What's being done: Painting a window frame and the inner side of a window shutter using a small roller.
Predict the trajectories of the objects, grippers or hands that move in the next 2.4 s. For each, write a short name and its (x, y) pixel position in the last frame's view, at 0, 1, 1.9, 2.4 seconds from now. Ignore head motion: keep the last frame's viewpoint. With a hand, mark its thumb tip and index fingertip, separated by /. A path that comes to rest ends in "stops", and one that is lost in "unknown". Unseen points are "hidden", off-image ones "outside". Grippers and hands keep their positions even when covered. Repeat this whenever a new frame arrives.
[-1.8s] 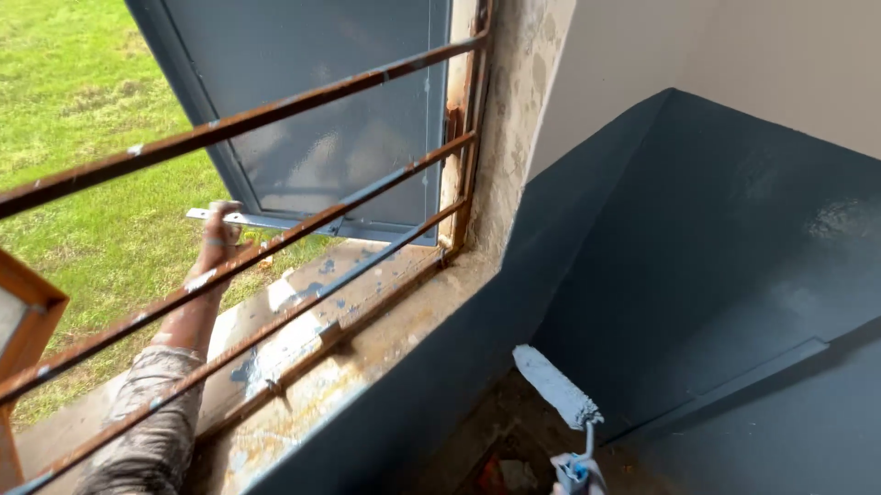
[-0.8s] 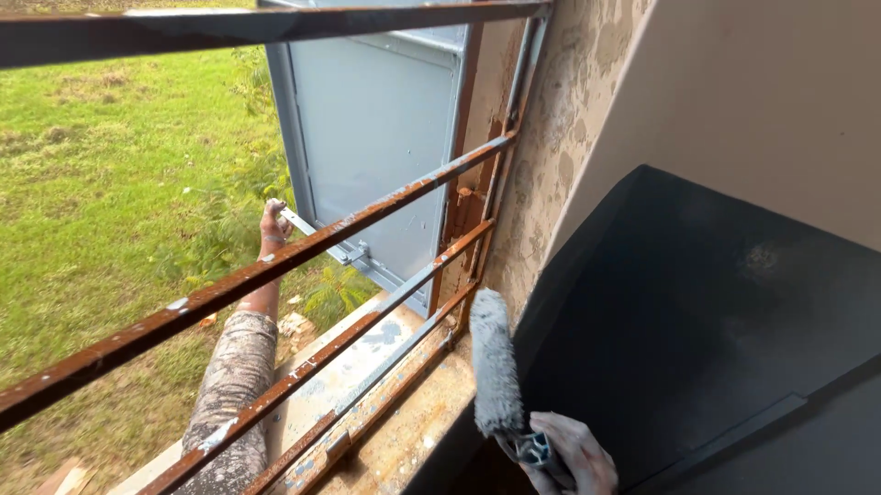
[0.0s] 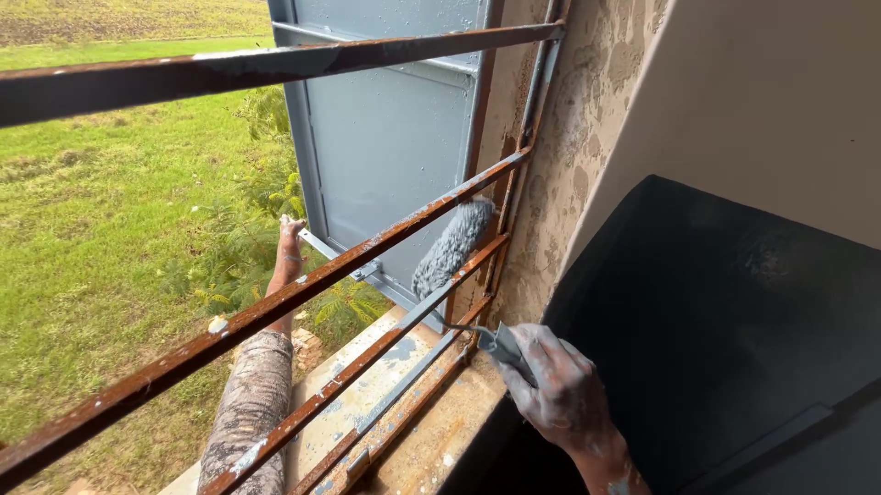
small paint roller: (452, 256) (454, 295) (451, 281) (438, 291)
blue-grey metal window shutter: (388, 138) (407, 136) (432, 145) (418, 157)
left hand: (303, 220)/(299, 213) (316, 229)/(289, 214) (309, 233)/(289, 239) (311, 236)/(292, 244)
right hand: (498, 363)/(508, 330) (489, 397)/(505, 362) (472, 397)/(488, 362) (459, 417)/(479, 374)

